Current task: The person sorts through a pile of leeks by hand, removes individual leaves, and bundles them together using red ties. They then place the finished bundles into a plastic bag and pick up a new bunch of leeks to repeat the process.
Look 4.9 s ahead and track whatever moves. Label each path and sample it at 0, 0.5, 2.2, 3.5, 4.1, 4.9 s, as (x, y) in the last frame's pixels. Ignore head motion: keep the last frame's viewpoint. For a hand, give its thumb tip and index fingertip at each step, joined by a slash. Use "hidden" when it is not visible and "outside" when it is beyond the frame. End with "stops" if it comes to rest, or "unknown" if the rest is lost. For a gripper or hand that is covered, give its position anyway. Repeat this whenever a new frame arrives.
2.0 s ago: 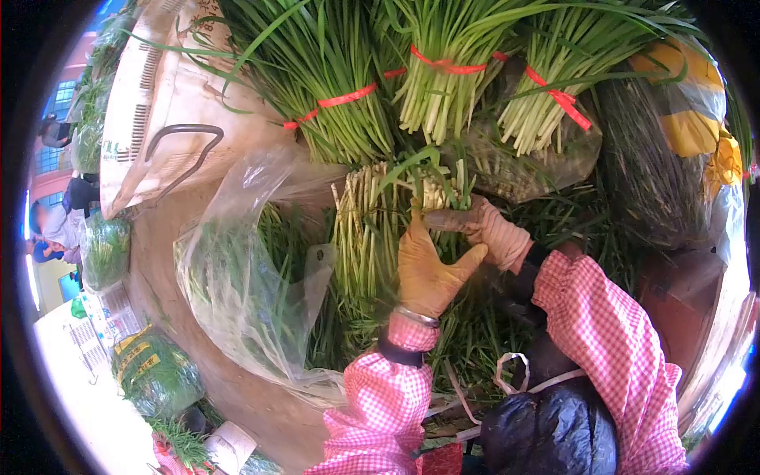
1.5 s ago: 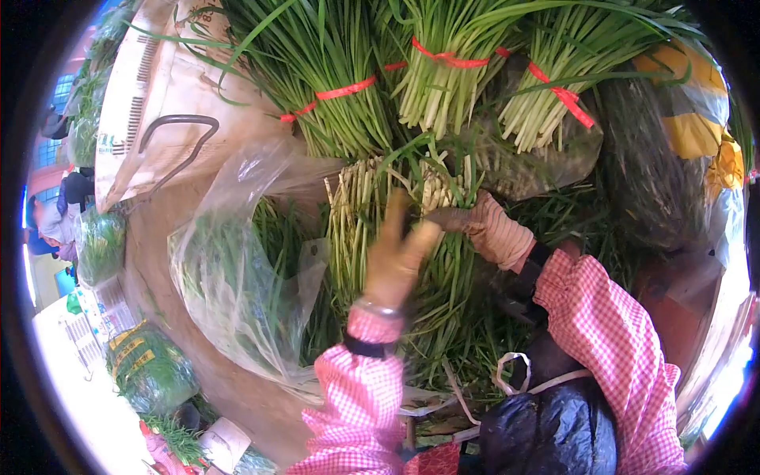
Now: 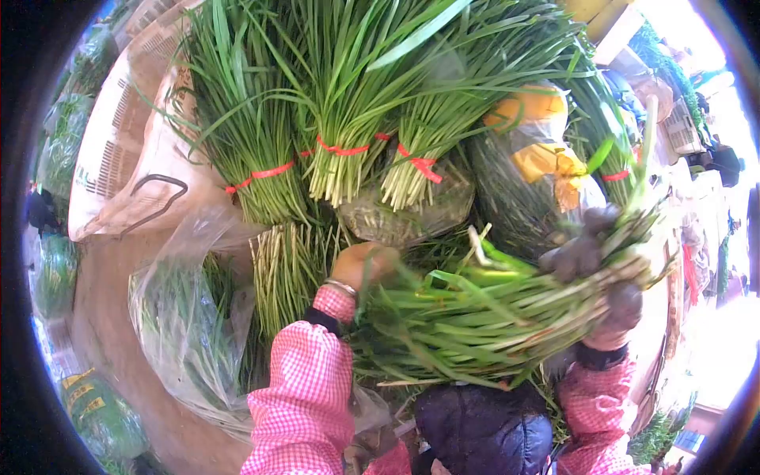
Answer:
loose bunch of green leeks: (505, 318) (557, 315) hidden (639, 448) (632, 436) (615, 396)
left hand: (391, 259)/(386, 252) (485, 225)/(489, 215) (633, 403)/(618, 400) (621, 440)/(626, 455) (584, 450)/(590, 457) (567, 442)/(564, 453)
right hand: (628, 286)/(608, 221) (579, 301)/(576, 249) unknown

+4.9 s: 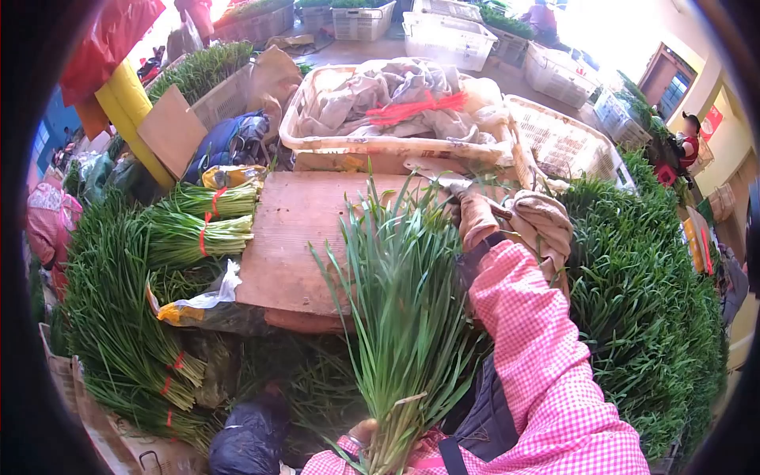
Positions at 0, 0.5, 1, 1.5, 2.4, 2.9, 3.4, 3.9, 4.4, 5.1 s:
loose bunch of green leeks: (401, 321) (402, 328) (404, 338) (409, 347) (413, 331) (421, 325) (418, 325) (422, 325) (421, 333) (423, 322)
handful of leafy weed stalks: hidden hidden (440, 266) (455, 261) (476, 249) (501, 236) (530, 214) (563, 199) (520, 198) (474, 217)
left hand: (371, 414)/(409, 413) (375, 413)/(413, 409) (372, 411)/(408, 408) (373, 412)/(408, 410) (402, 428)/(413, 405) (410, 419)/(413, 403) (414, 422)/(417, 407) stops
right hand: (451, 181)/(449, 188) (449, 175)/(437, 170) (488, 178)/(466, 175) (508, 106)/(489, 102) (492, 128)/(493, 138) (535, 64)/(532, 68) outside unknown

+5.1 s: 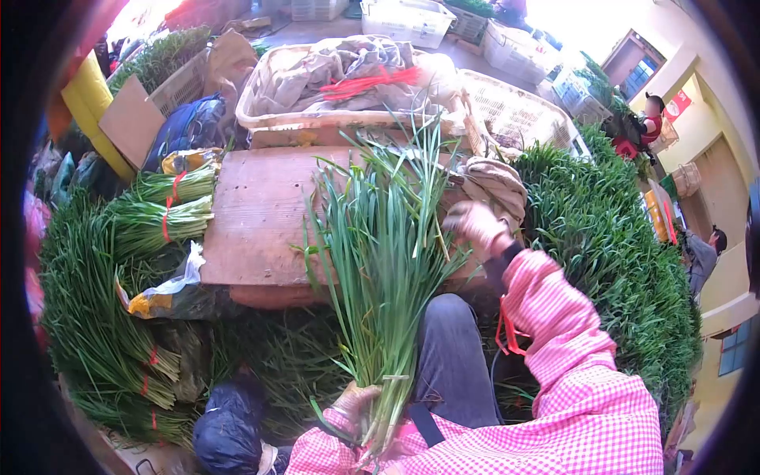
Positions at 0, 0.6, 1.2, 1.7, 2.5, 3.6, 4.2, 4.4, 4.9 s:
loose bunch of green leeks: (382, 285) (388, 292) (387, 292) (382, 289) (385, 293) (377, 287) (378, 298) (382, 292) (397, 307)
handful of leafy weed stalks: (425, 184) (425, 184) (430, 176) (431, 165) (442, 139) outside (220, 140) (220, 140) hidden
left hand: (382, 389)/(388, 375) (394, 400)/(397, 382) (395, 399)/(400, 383) (393, 398)/(397, 383) (393, 398)/(397, 382) (389, 399)/(397, 382) (388, 397)/(394, 373) (389, 398)/(401, 380) (396, 395)/(417, 392)
right hand: (446, 220)/(448, 213) (467, 206)/(469, 195) (445, 218)/(450, 217) (453, 212)/(454, 209) (490, 167)/(491, 156) (301, 35)/(282, 42) (301, 273)/(296, 272) (423, 297)/(414, 292) (509, 308)/(508, 291)

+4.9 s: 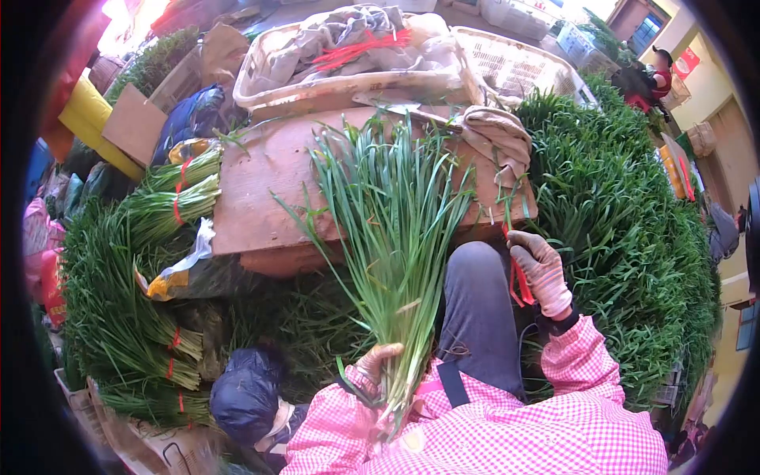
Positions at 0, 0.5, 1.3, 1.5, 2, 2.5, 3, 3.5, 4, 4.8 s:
loose bunch of green leeks: (398, 255) (390, 260) (395, 265) (397, 266) (404, 259) (391, 252) (385, 237) (383, 231) (386, 243) (388, 264)
long leafy green stalk: hidden hidden hidden hidden hidden hidden hidden (430, 154) (457, 138) (597, 81)
left hand: (399, 347)/(424, 344) (383, 342)/(411, 328) (390, 346)/(420, 326) (386, 348)/(419, 323) (415, 355)/(427, 346) (418, 366)/(424, 347) (410, 356)/(412, 333) (408, 354)/(415, 330) (411, 358)/(419, 334) (411, 360)/(420, 350)
right hand: (512, 250)/(510, 233) (390, 238)/(391, 211) (457, 302)/(458, 314) (426, 336)/(423, 322) (411, 331)/(433, 301) (457, 225)/(441, 220) (394, 135)/(397, 129) (412, 107)/(415, 108) (484, 12)/(483, 11) unknown

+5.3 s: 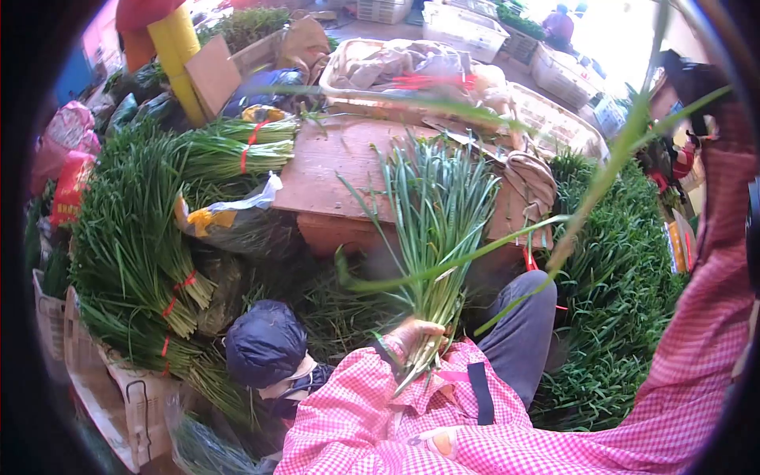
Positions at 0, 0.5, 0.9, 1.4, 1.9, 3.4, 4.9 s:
loose bunch of green leeks: (436, 243) (429, 234) (439, 232) (438, 238) (440, 240) (440, 247) (449, 253)
long leafy green stalk: (617, 160) (308, 248) hidden hidden hidden hidden hidden
left hand: (441, 328)/(446, 328) (444, 328)/(448, 329) (444, 325)/(452, 325) (448, 324)/(454, 319) (442, 314)/(453, 321) (438, 309)/(454, 318) (438, 302)/(461, 311)

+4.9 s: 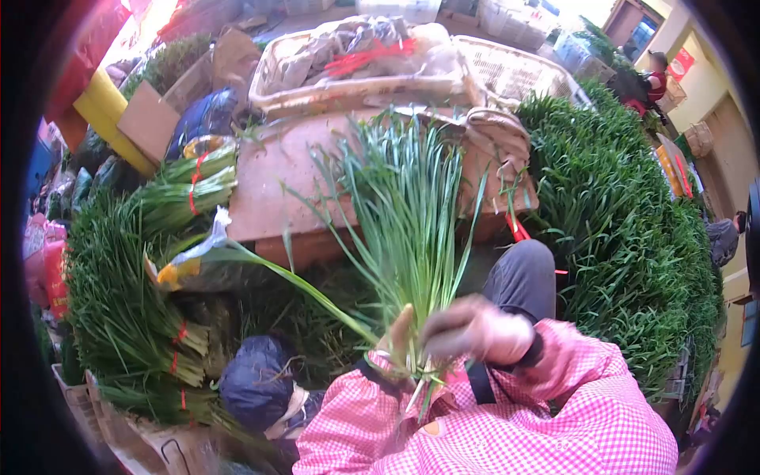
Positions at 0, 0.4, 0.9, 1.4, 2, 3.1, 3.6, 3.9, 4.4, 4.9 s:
loose bunch of green leeks: (413, 249) (411, 251) (420, 235) (416, 239) (396, 241) (405, 247) (404, 244) (408, 234) (404, 224) (391, 236)
left hand: (413, 308)/(443, 311) (395, 304)/(437, 299) (403, 312)/(445, 305) (421, 311)/(441, 312) (384, 323)/(425, 315) (426, 330)/(427, 331) (378, 274)/(384, 277) (386, 248)/(387, 247) (394, 239)/(393, 232) (359, 269)/(391, 260)
right hand: (435, 357)/(424, 351) (464, 303)/(462, 301) (472, 325)/(473, 315) (517, 358)/(501, 354) (448, 225)/(436, 218) (413, 224)/(403, 225) (416, 226)/(404, 225) (422, 217)/(407, 214) (413, 217)/(401, 214) (396, 233)/(389, 230)

